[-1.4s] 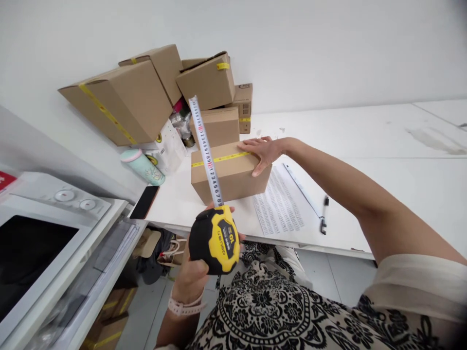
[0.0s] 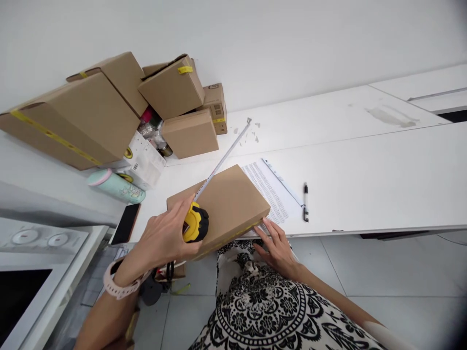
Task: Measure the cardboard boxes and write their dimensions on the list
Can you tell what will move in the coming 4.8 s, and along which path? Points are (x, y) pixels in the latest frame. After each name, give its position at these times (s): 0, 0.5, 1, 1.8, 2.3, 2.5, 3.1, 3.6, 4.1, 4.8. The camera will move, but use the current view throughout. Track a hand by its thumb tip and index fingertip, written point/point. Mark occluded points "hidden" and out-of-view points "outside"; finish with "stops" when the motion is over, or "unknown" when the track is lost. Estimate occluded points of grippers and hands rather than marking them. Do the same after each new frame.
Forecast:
yellow and black tape measure: (194, 224) (193, 220) (183, 178) stops
cardboard box with yellow tape: (219, 209) (214, 206) (206, 176) stops
pen with black cap: (305, 202) (305, 202) (305, 202) (330, 213) (321, 212) (312, 216) stops
left hand: (196, 236)/(196, 194) (212, 245)/(203, 207) (211, 201)/(199, 169) (274, 236)/(277, 221) stops
right hand: (258, 241)/(257, 228) (262, 224)/(275, 203) (293, 207)/(290, 200) (317, 203)/(312, 205) (287, 208)/(290, 212) (283, 210)/(289, 213) (282, 212)/(292, 218) stops

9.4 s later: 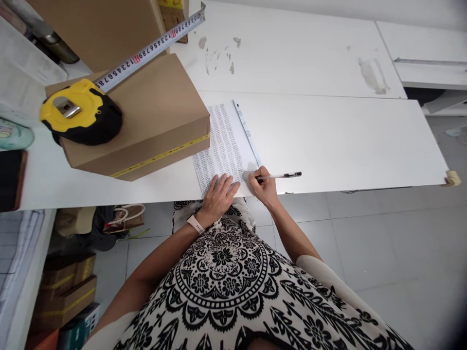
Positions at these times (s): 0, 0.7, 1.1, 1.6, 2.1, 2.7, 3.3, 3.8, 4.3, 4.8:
yellow and black tape measure: (81, 112) (81, 112) (81, 112) (81, 112) (81, 112) (78, 118) (129, 141) (35, 125) (71, 112) (55, 110)
cardboard box with yellow tape: (139, 117) (139, 117) (139, 117) (139, 117) (139, 117) (139, 117) (210, 137) (211, 139) (211, 139) (207, 141)
pen with black cap: (277, 176) (276, 177) (289, 182) (337, 197) (297, 209) stops
left hand: (233, 194)/(239, 184) (233, 194)/(239, 183) (233, 194)/(238, 183) (230, 194)/(236, 184) (140, 169)/(87, 141) (103, 140)/(49, 96) (132, 166)/(103, 111) outside/(20, 111) (24, 94)/(73, 107) (18, 93)/(72, 112)
right hand: (248, 174)/(256, 181) (248, 174)/(256, 181) (257, 168)/(259, 173) (284, 157)/(275, 144) (282, 157)/(277, 141) (238, 141)/(239, 123) (246, 158)/(267, 137) (271, 163)/(279, 146) (291, 134)/(286, 115) (264, 138)/(261, 112)

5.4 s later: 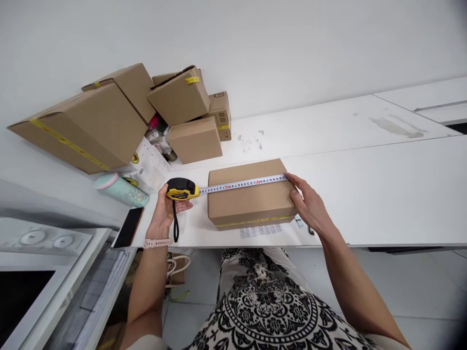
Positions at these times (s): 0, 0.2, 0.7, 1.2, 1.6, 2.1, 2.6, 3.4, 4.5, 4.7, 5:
yellow and black tape measure: (182, 190) (183, 190) (183, 190) (183, 191) (183, 191) (183, 191) (184, 189) (188, 202) (273, 279) (279, 277) (278, 270)
left hand: (168, 184)/(183, 190) (168, 184)/(184, 190) (167, 185)/(183, 191) (167, 186)/(184, 192) (167, 185)/(183, 192) (167, 185)/(184, 190) (167, 183)/(184, 189) (174, 202)/(188, 198) (257, 236)/(275, 247) (263, 236)/(281, 246) (262, 233)/(282, 242)
right hand: (294, 190)/(286, 174) (293, 190)/(286, 174) (294, 190)/(286, 174) (294, 190)/(286, 174) (294, 190)/(287, 174) (293, 190)/(292, 170) (293, 190)/(298, 168) (309, 175)/(324, 149) (259, 157)/(257, 152) (252, 163)/(251, 158) (253, 162)/(251, 160)

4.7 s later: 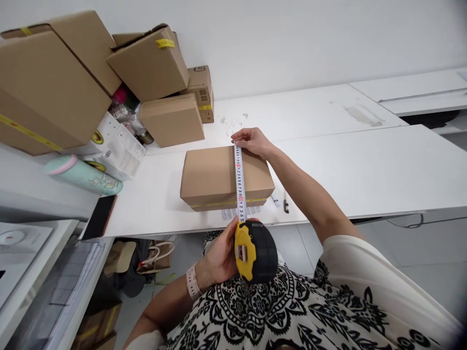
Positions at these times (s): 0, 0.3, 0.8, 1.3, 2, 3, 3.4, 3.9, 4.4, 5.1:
yellow and black tape measure: (255, 251) (254, 245) (257, 253) (276, 249) (257, 254) (166, 233) (161, 219) (248, 267) (259, 271) (265, 274)
cardboard box with yellow tape: (226, 178) (226, 178) (226, 178) (226, 178) (226, 178) (231, 176) (231, 177) (214, 183) stops
left hand: (241, 216)/(258, 223) (241, 213)/(259, 220) (246, 218)/(260, 227) (255, 215)/(272, 228) (251, 213)/(268, 235) (154, 205)/(173, 211) (140, 183)/(167, 192) (235, 216)/(254, 239) (243, 221)/(267, 246) (254, 228)/(270, 253)
right hand: (233, 145)/(233, 140) (234, 145)/(232, 143) (232, 144)/(231, 143) (231, 146)/(239, 145) (231, 146)/(240, 146) (273, 183)/(269, 161) (269, 159)/(269, 141) (247, 142)/(243, 135) (218, 147)/(222, 149) (218, 148)/(223, 150)

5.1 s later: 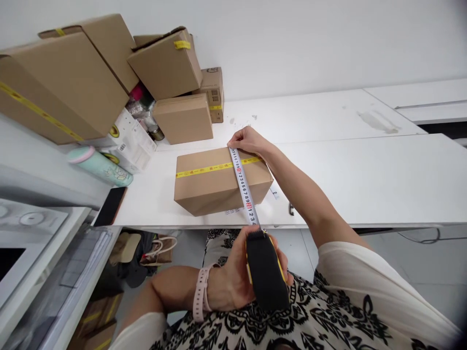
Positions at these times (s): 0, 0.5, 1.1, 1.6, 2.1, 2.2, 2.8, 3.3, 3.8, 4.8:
yellow and black tape measure: (267, 269) (268, 270) (149, 241) (158, 214) (145, 203) (144, 190) (162, 166) stops
cardboard box with yellow tape: (222, 180) (222, 180) (222, 180) (201, 163) (190, 171) stops
pen with black cap: (290, 208) (290, 208) (290, 208) (290, 208) (290, 208) (290, 208) (299, 187) (325, 185) (306, 157) (283, 142)
printed paper list: (260, 207) (260, 207) (260, 207) (260, 207) (260, 207) (260, 207) (260, 207) (260, 207) (268, 187) (259, 203)
left hand: (258, 224)/(274, 250) (260, 225)/(276, 248) (137, 211)/(160, 198) (148, 193)/(161, 187) (136, 183)/(138, 178) (135, 168)/(134, 159) (171, 151)/(169, 155) (239, 192)/(242, 185) (276, 229)/(274, 204) (267, 173)/(266, 164)
right hand: (227, 146)/(231, 148) (223, 147)/(231, 149) (274, 146)/(262, 154) (249, 169)/(244, 147) (229, 189)/(228, 169) (241, 187)/(239, 175) (294, 190)/(298, 184) (309, 180)/(306, 172) (282, 154)/(276, 154) (268, 153)/(270, 157)

